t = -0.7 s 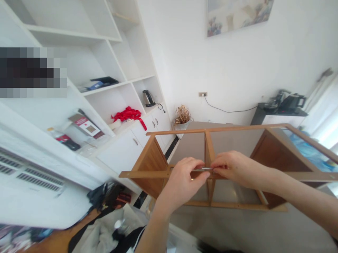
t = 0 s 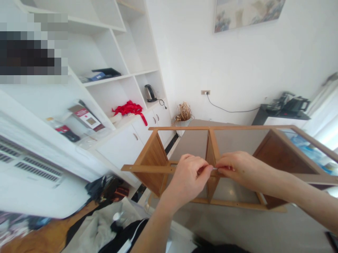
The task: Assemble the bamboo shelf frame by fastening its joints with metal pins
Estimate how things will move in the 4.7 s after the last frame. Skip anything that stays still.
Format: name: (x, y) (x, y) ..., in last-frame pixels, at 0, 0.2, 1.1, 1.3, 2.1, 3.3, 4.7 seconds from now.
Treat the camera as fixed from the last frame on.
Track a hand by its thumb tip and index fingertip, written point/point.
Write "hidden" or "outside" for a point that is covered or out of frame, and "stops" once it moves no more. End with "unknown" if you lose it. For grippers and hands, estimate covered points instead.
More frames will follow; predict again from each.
left hand: (210, 167)/(208, 178) (209, 168)/(207, 178) (207, 168)/(204, 176) (207, 166)/(205, 172) (211, 171)/(210, 175) (215, 176)/(216, 181) (207, 178)/(213, 172)
right hand: (220, 168)/(225, 178) (220, 169)/(225, 178) (221, 169)/(232, 179) (221, 168)/(230, 177) (222, 169)/(227, 178) (223, 174)/(227, 180) (226, 176)/(220, 176)

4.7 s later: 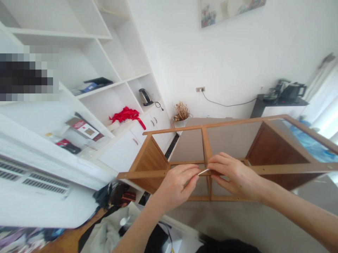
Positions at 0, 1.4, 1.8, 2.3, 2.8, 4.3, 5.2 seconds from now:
small metal hex key: (203, 171) (201, 166) (215, 144) (208, 139) (206, 130) (197, 133) (198, 133)
left hand: (197, 179)/(203, 173) (194, 162)/(201, 166) (224, 169)/(212, 175) (206, 155)/(199, 145) (204, 133)/(203, 138) (193, 135)/(195, 136) (192, 134)/(196, 134)
right hand: (215, 176)/(209, 176) (216, 164)/(219, 170) (225, 142)/(223, 143) (218, 144)/(216, 145) (212, 132)/(212, 136) (202, 133)/(204, 137) (203, 133)/(203, 137)

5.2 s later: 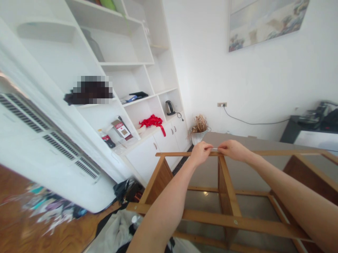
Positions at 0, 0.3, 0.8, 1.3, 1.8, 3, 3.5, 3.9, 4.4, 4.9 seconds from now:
left hand: (210, 149)/(214, 149) (210, 148)/(214, 149) (211, 149)/(214, 149) (210, 148)/(214, 149) (210, 147)/(215, 148) (217, 145)/(216, 145) (216, 143)/(216, 145) (213, 148)/(211, 151) (214, 149)/(212, 151) (215, 151)/(213, 153)

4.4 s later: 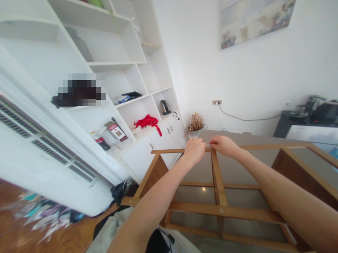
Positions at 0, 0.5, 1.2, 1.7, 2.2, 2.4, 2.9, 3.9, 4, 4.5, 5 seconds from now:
left hand: (205, 147)/(203, 150) (206, 149)/(204, 152) (208, 150)/(207, 151) (208, 149)/(207, 151) (208, 149)/(208, 153) (208, 150)/(209, 153) (212, 154)/(212, 156) (212, 150)/(211, 155) (212, 150)/(211, 154) (212, 156)/(206, 152) (210, 153)/(209, 155)

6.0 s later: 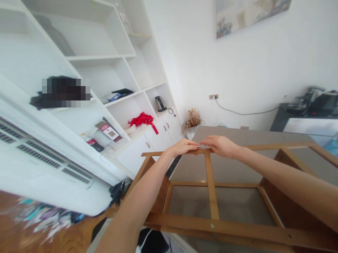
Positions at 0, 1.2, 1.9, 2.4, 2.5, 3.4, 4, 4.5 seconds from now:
small metal hex key: (201, 146) hidden (203, 149) (202, 150) (202, 150) (201, 153) (187, 142) (204, 149)
left hand: (198, 149)/(202, 148) (187, 141)/(193, 138) (188, 141)/(193, 138) (188, 144)/(193, 141) (188, 146)/(192, 143) (187, 146)/(191, 144) (182, 141)/(186, 138) (184, 142)/(187, 139)
right hand: (209, 145)/(200, 145) (201, 147)/(198, 151) (205, 148)/(208, 148) (202, 151)/(202, 150) (201, 152)/(203, 152) (205, 153)/(209, 155) (196, 148)/(192, 146) (207, 145)/(209, 149)

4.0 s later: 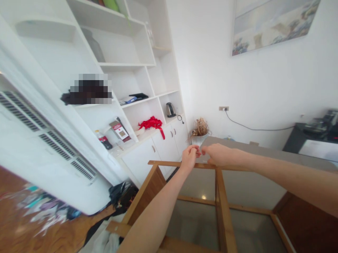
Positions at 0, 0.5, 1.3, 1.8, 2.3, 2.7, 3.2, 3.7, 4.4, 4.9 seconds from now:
small metal hex key: (201, 153) (218, 162) hidden hidden hidden (218, 162) (215, 173) (206, 169) (220, 163) (216, 172)
right hand: (210, 161)/(205, 157) (221, 159)/(223, 164) (216, 166)/(222, 176) (220, 173)/(225, 177) (207, 161)/(205, 162) (223, 159)/(225, 164) (214, 169)/(220, 176) (210, 167)/(211, 169) (226, 163)/(230, 170) (217, 166)/(224, 177)

